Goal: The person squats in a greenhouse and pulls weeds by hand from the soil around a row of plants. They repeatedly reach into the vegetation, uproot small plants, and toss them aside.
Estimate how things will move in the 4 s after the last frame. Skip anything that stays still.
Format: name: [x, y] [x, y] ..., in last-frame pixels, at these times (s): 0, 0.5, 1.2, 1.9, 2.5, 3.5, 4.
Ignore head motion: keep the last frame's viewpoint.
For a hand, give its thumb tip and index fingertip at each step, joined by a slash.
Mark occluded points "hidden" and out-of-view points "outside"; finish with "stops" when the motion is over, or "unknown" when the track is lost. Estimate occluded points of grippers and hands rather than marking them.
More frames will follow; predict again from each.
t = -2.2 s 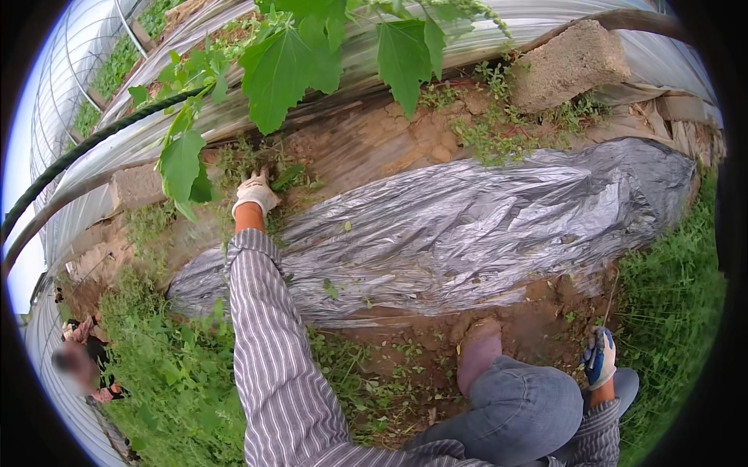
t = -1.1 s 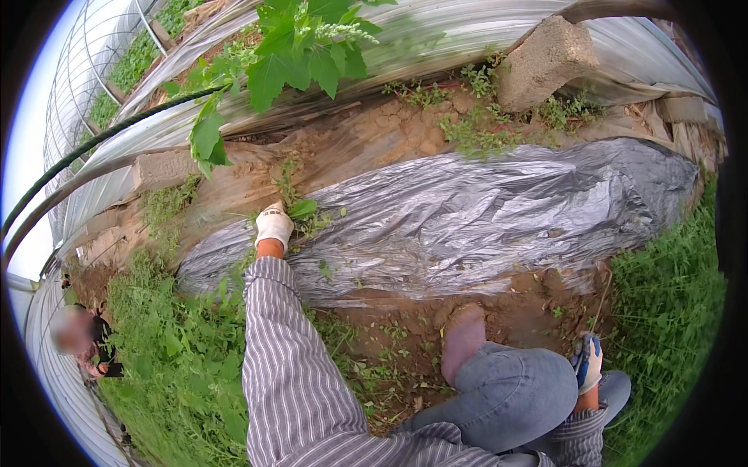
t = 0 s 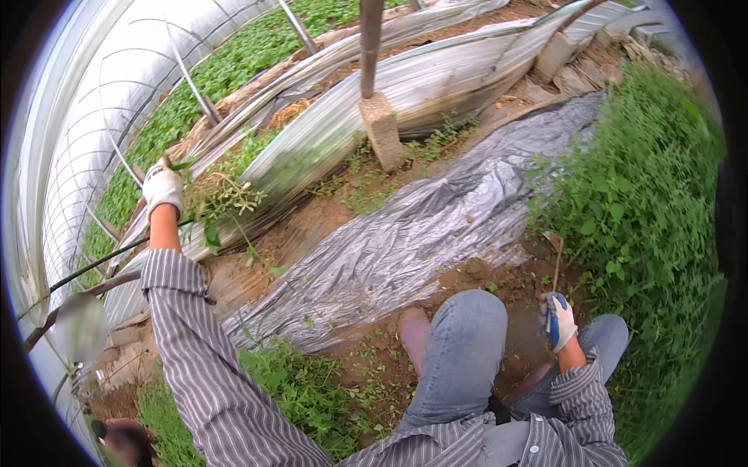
small metal hand hoe: [554, 286] [557, 293] [561, 297] [547, 293] [527, 261] [527, 262] [534, 267]
small weed clump with a broad leaf: [220, 196] [265, 200] [233, 186] hidden hidden hidden hidden
left hand: [171, 168]/[166, 158] [266, 215]/[259, 193] [237, 189]/[240, 194] [200, 134]/[179, 125] [406, 211]/[404, 206] [342, 198]/[347, 192] [365, 169]/[373, 156]
right hand: [552, 296]/[546, 297] [554, 308]/[545, 309] [555, 310]/[548, 311] [540, 307]/[535, 311] [528, 278]/[520, 282] [530, 279]/[524, 284] [532, 280]/[529, 285]

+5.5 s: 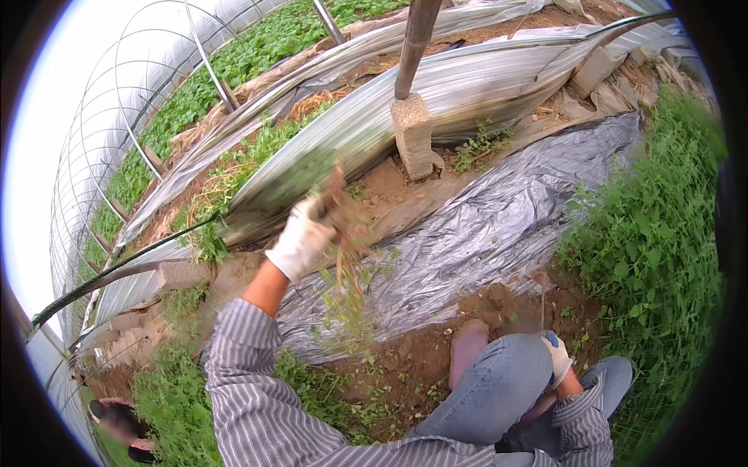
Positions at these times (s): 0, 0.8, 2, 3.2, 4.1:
small metal hand hoe: [543, 320] [556, 324] [553, 323] [576, 303] [582, 310]
small bushy weed clump: [479, 146] [479, 146] [479, 146] [495, 134] [482, 138]
tiny weed sprig: [355, 190] [355, 190] [354, 195] [460, 151] hidden
left hand: [349, 217]/[346, 202] [378, 284]/[375, 261] [352, 199]/[355, 197] [482, 156]/[487, 149] [460, 158]/[459, 152]
right hand: [540, 338]/[535, 342] [554, 348]/[548, 351] [550, 342]/[544, 345] [580, 324]/[575, 326] [586, 338]/[585, 340]

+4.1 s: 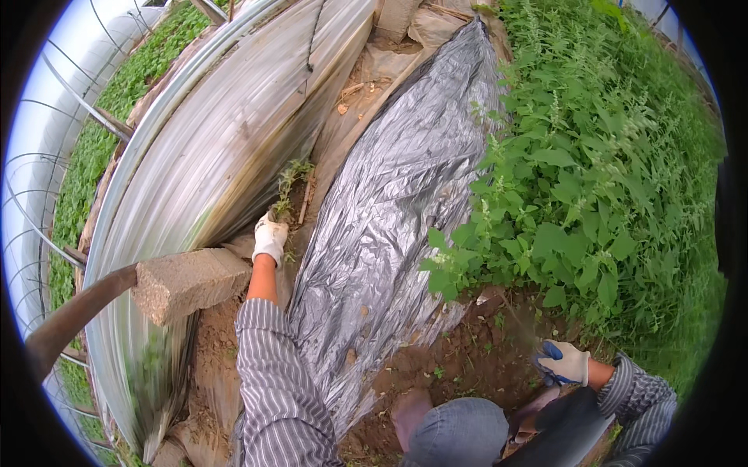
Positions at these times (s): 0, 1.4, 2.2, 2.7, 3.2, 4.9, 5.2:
small metal hand hoe: [521, 329] [629, 413] [678, 374] hidden hidden hidden hidden
bunch of tall leafy weeds: hidden hidden hidden hidden hidden [617, 341] [624, 318]
left hand: [282, 222]/[278, 212] [552, 460]/[550, 444] [684, 332]/[670, 339] [534, 333]/[528, 329] [559, 332]/[558, 323] [597, 384]/[601, 379] [609, 366]/[607, 364]
right hand: [540, 362]/[540, 362] [619, 431]/[610, 428] [670, 394]/[659, 392] unknown

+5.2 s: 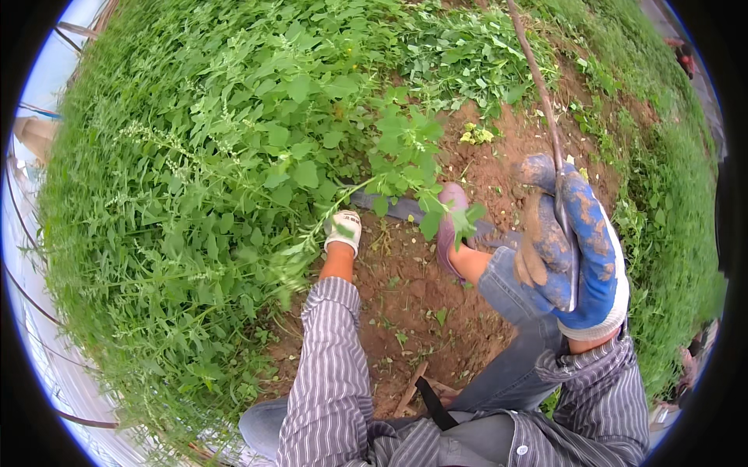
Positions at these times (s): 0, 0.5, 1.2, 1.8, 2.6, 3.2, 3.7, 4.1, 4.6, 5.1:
small metal hand hoe: [550, 123] [533, 163] [500, 151] [474, 184] [396, 205] [390, 224] [357, 244] [316, 268] [326, 249] [304, 265]
bunch of tall leafy weeds: [275, 239] [249, 278] [241, 262] [242, 308] [242, 281] [231, 281] [248, 311] [222, 299] [238, 311] [240, 324]
left hand: [350, 222]/[348, 222] [369, 280]/[368, 279] [340, 229]/[339, 231] [361, 302]/[361, 298] [342, 241]/[341, 233] [316, 244]/[314, 242] [358, 300]/[359, 298] [322, 264]/[322, 256] [323, 261]/[316, 247] [347, 287]/[348, 278]
right hand: [583, 183]/[527, 169] [567, 205]/[500, 190] [516, 233]/[474, 215] [514, 243]/[445, 232] [428, 269]/[380, 265] [417, 280]/[380, 278] [384, 301]/[346, 290] [345, 318]/[316, 303] [357, 299]/[326, 287] [335, 307]/[301, 293]

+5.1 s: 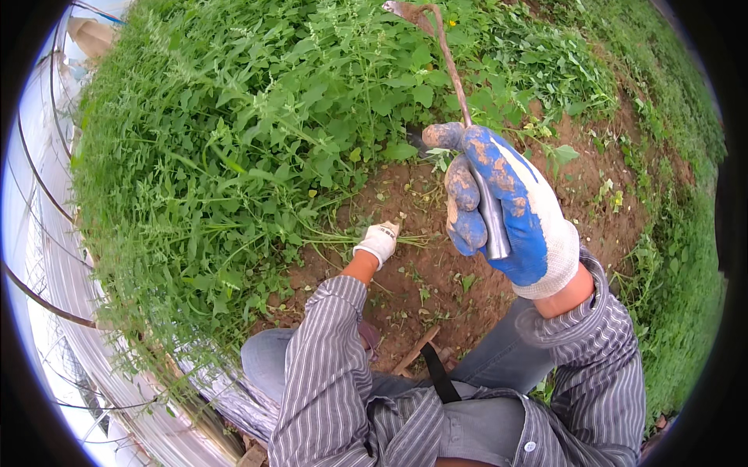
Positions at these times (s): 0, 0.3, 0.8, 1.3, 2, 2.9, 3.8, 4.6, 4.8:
small metal hand hoe: [464, 111] [472, 110] [484, 112] [489, 116] [455, 118] [474, 182] [404, 229] [540, 324] [576, 289]
bunch of tall leafy weeds: [275, 239] [277, 216] [281, 217] [266, 216] [164, 353] outside hidden hidden hidden
left hand: [391, 233]/[394, 226] [388, 198]/[388, 192] [379, 201]/[379, 200] [381, 187]/[378, 184] [120, 368]/[115, 367] unknown
right hand: [483, 142]/[439, 144] [486, 141]/[447, 138] [496, 135]/[463, 130] [506, 135]/[469, 129] [452, 130]/[425, 131] [460, 177]/[446, 176] [414, 256]/[379, 237] [588, 300]/[569, 286] [607, 261]/[589, 251]

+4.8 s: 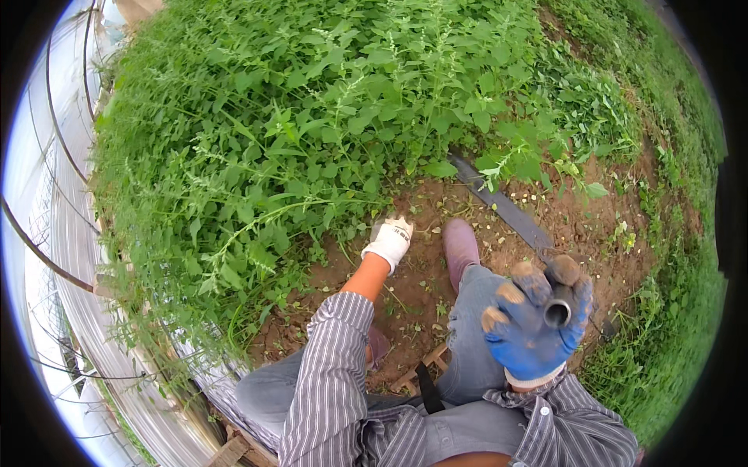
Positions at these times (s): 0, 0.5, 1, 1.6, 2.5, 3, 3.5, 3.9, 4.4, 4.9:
small metal hand hoe: [561, 298] [584, 299] [599, 309] [583, 300] [592, 303] [596, 305] [580, 303] [574, 303] [574, 299] [561, 299]
bunch of tall weeds and grass: [306, 210] [302, 193] [320, 200] [329, 191] [314, 184] [300, 230] [300, 185] [296, 183] [288, 210] [286, 180]
left hand: [402, 232]/[404, 227] [382, 217]/[382, 216] [386, 228]/[383, 225] [399, 223]/[403, 217] [386, 204]/[385, 204] [379, 276]/[377, 278] [381, 205]/[383, 195] [379, 211]/[378, 208] [384, 241]/[387, 236] [369, 202]/[365, 186]
right hand: [589, 280]/[573, 269] [605, 261]/[599, 280] [625, 271]/[614, 290] [609, 266]/[590, 279] unknown

